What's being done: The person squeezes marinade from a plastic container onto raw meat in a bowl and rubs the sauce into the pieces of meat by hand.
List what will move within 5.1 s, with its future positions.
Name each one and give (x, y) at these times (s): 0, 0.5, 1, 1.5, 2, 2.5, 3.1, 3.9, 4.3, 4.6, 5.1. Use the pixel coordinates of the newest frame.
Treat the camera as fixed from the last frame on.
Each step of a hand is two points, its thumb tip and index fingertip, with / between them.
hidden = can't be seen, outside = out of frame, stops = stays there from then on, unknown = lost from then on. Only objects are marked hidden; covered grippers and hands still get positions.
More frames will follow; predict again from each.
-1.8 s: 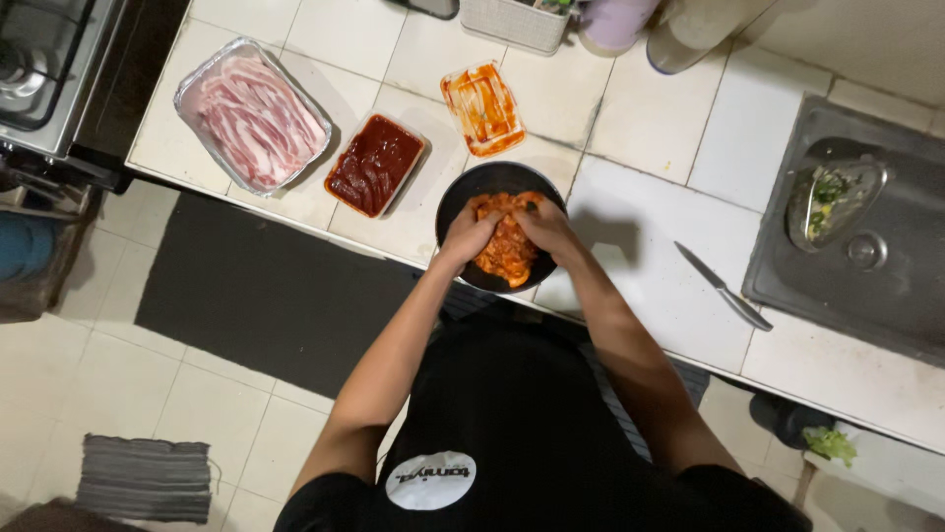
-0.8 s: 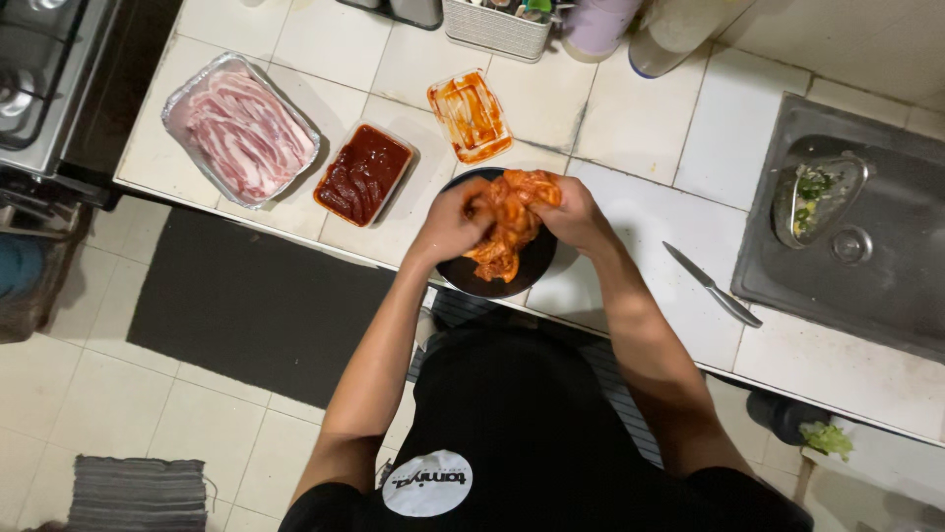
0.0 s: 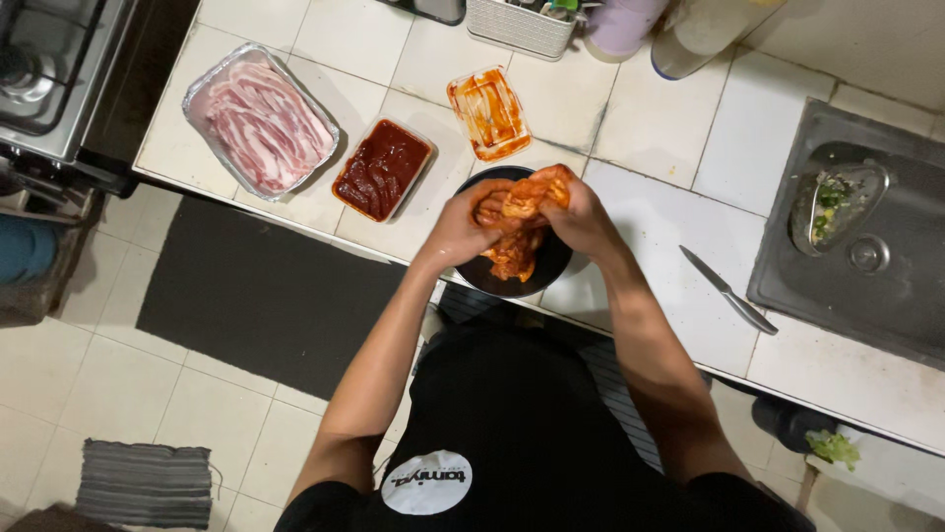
left hand: (513, 223)/(510, 191) (496, 225)/(500, 199) (489, 192)/(499, 188) (503, 220)/(508, 212) (480, 215)/(483, 204) (502, 238)/(477, 201) (498, 229)/(492, 201) (502, 227)/(488, 210) (502, 234)/(510, 211) (479, 225)/(484, 204) (485, 238)/(483, 215)
right hand: (538, 197)/(530, 183) (526, 215)/(528, 191) (516, 217)/(509, 193) (530, 202)/(522, 195) (537, 196)/(538, 187) (524, 227)/(543, 218) (526, 229)/(524, 213) (533, 214)/(535, 182) (543, 197)/(540, 171) (542, 210)/(538, 188) (514, 261)/(509, 227)

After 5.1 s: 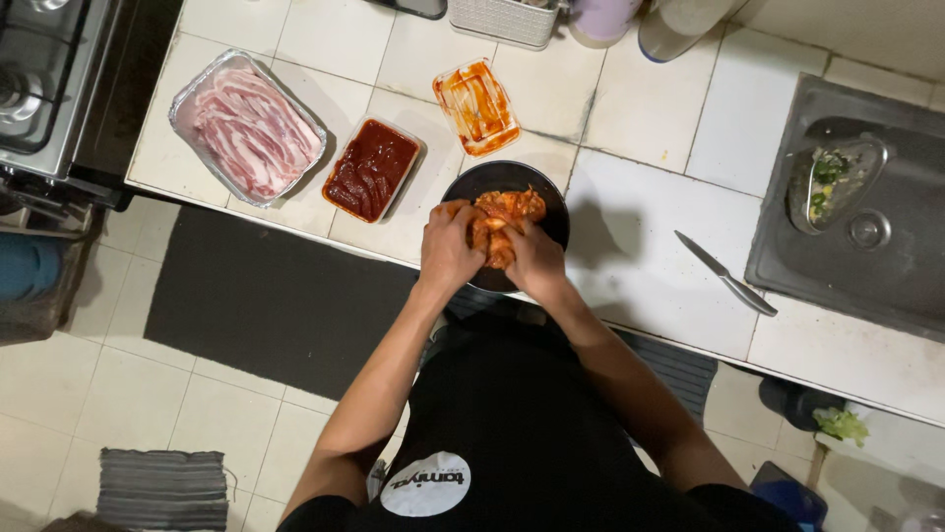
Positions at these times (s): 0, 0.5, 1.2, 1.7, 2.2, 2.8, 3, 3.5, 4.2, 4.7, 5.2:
left hand: (480, 237)/(477, 214) (494, 237)/(489, 216) (479, 229)/(484, 198) (501, 256)/(502, 199) (491, 238)/(499, 198) (491, 217)/(489, 204) (482, 205)/(487, 208) (493, 224)/(492, 205) (457, 179)/(461, 167) (483, 232)/(492, 209) (505, 223)/(507, 204)
right hand: (511, 259)/(505, 225) (521, 217)/(517, 206) (531, 224)/(544, 199) (514, 230)/(529, 200) (532, 221)/(533, 198) (514, 233)/(520, 217) (538, 220)/(536, 209) (529, 230)/(538, 215) (525, 228)/(520, 212) (541, 232)/(538, 211) (517, 222)/(520, 209)

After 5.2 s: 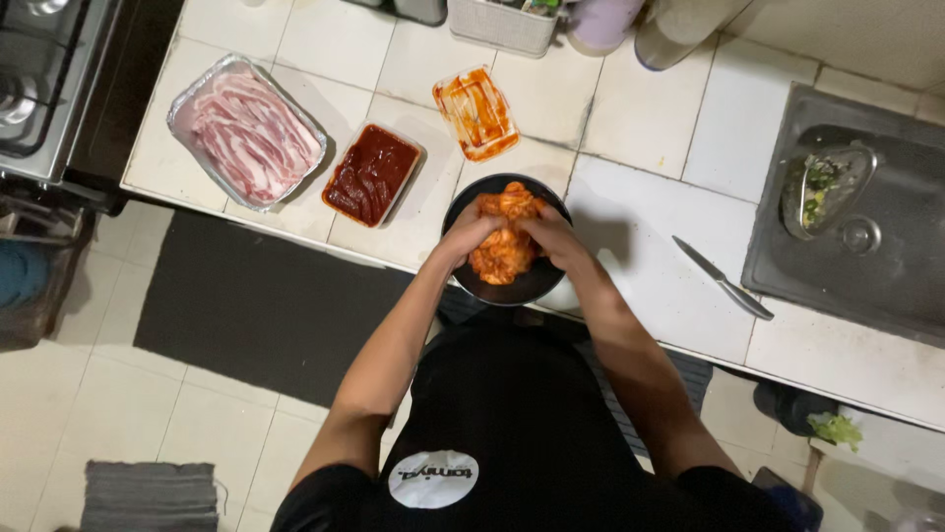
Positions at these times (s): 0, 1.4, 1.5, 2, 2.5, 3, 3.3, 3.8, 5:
marinated meat pieces: (503, 233) (510, 251) (507, 253) (498, 244) (505, 247) (506, 244) (505, 246) (496, 243) (511, 237)
left hand: (504, 220)/(506, 202) (484, 216)/(488, 198) (473, 218)/(479, 197) (478, 262)/(470, 238) (473, 255)/(475, 243) (493, 207)/(497, 207) (476, 225)/(467, 224) (484, 253)/(489, 222) (492, 213)/(495, 196)
right hand: (515, 220)/(518, 207) (537, 206)/(527, 196) (539, 206)/(532, 196) (508, 265)/(509, 238) (523, 250)/(520, 240) (530, 226)/(516, 206) (531, 231)/(536, 222) (510, 275)/(503, 222) (519, 228)/(518, 218)

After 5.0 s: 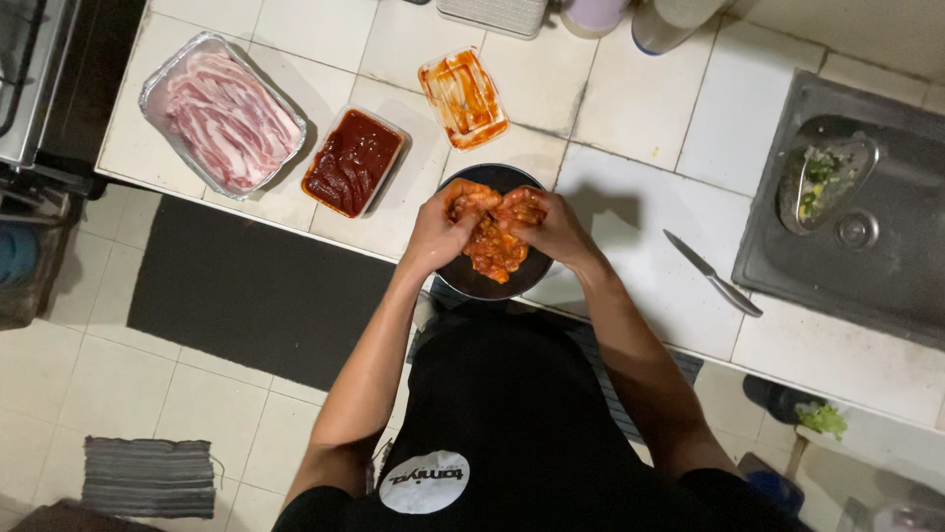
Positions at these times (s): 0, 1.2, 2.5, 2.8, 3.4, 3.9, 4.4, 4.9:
marinated meat pieces: (495, 235) (498, 233) (492, 231) (486, 227) (489, 231) (483, 236) (478, 223) (482, 227)
left hand: (475, 211)/(478, 192) (512, 265)/(488, 212) (476, 227)/(485, 202) (472, 224)/(469, 203) (457, 216)/(460, 202) (481, 220)/(463, 197) (469, 198)/(480, 185) (459, 204)/(443, 189)
right hand: (503, 225)/(502, 215) (512, 225)/(519, 205) (498, 234)/(497, 212) (497, 211)/(499, 212) (525, 204)/(524, 193) (499, 218)/(510, 206) (499, 205)/(489, 190) (518, 201)/(513, 195)

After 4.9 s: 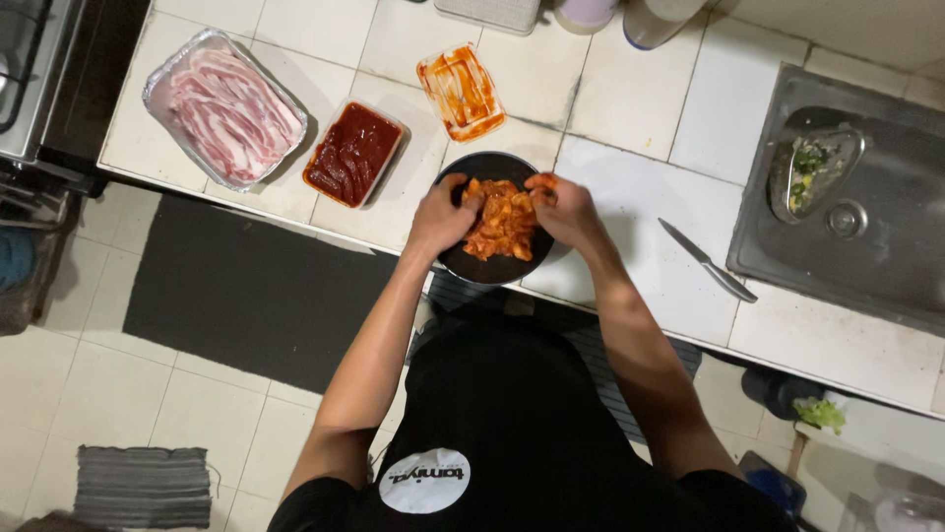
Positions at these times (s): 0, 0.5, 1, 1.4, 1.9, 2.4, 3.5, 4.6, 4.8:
marinated meat pieces: (501, 220) (503, 221) (508, 213) (497, 210) (498, 207) (499, 209) (498, 186) (491, 197) (489, 196)
left hand: (479, 197)/(462, 182) (503, 237)/(481, 184) (500, 221)/(495, 186) (485, 226)/(485, 178) (494, 219)/(471, 182) (499, 215)/(482, 200) (494, 187)/(487, 156) (474, 165)/(455, 158) (485, 180)/(479, 165)
right hand: (537, 194)/(532, 189) (499, 208)/(508, 185) (533, 207)/(525, 196) (511, 252)/(519, 199) (517, 214)/(510, 184) (531, 211)/(530, 198) (510, 174)/(505, 152) (505, 180)/(523, 170) (494, 188)/(498, 164)

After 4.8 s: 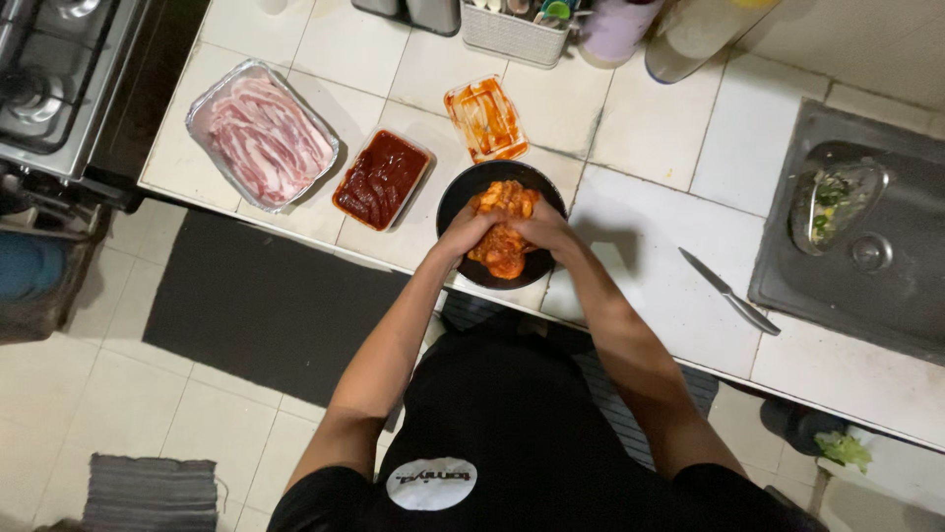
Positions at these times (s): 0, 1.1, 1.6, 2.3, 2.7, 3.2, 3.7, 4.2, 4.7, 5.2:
left hand: (500, 212)/(494, 197) (501, 201)/(496, 194) (491, 207)/(489, 189) (503, 277)/(479, 203) (496, 246)/(484, 205) (490, 229)/(491, 187) (488, 230)/(496, 207) (493, 214)/(494, 194) (488, 223)/(485, 207) (497, 230)/(491, 207)
right hand: (508, 220)/(513, 197) (520, 218)/(515, 196) (516, 245)/(525, 191) (513, 222)/(505, 211) (526, 221)/(526, 217) (538, 211)/(528, 188) (528, 200)/(524, 193) (545, 207)/(543, 192) (505, 227)/(512, 203) (510, 221)/(504, 208)

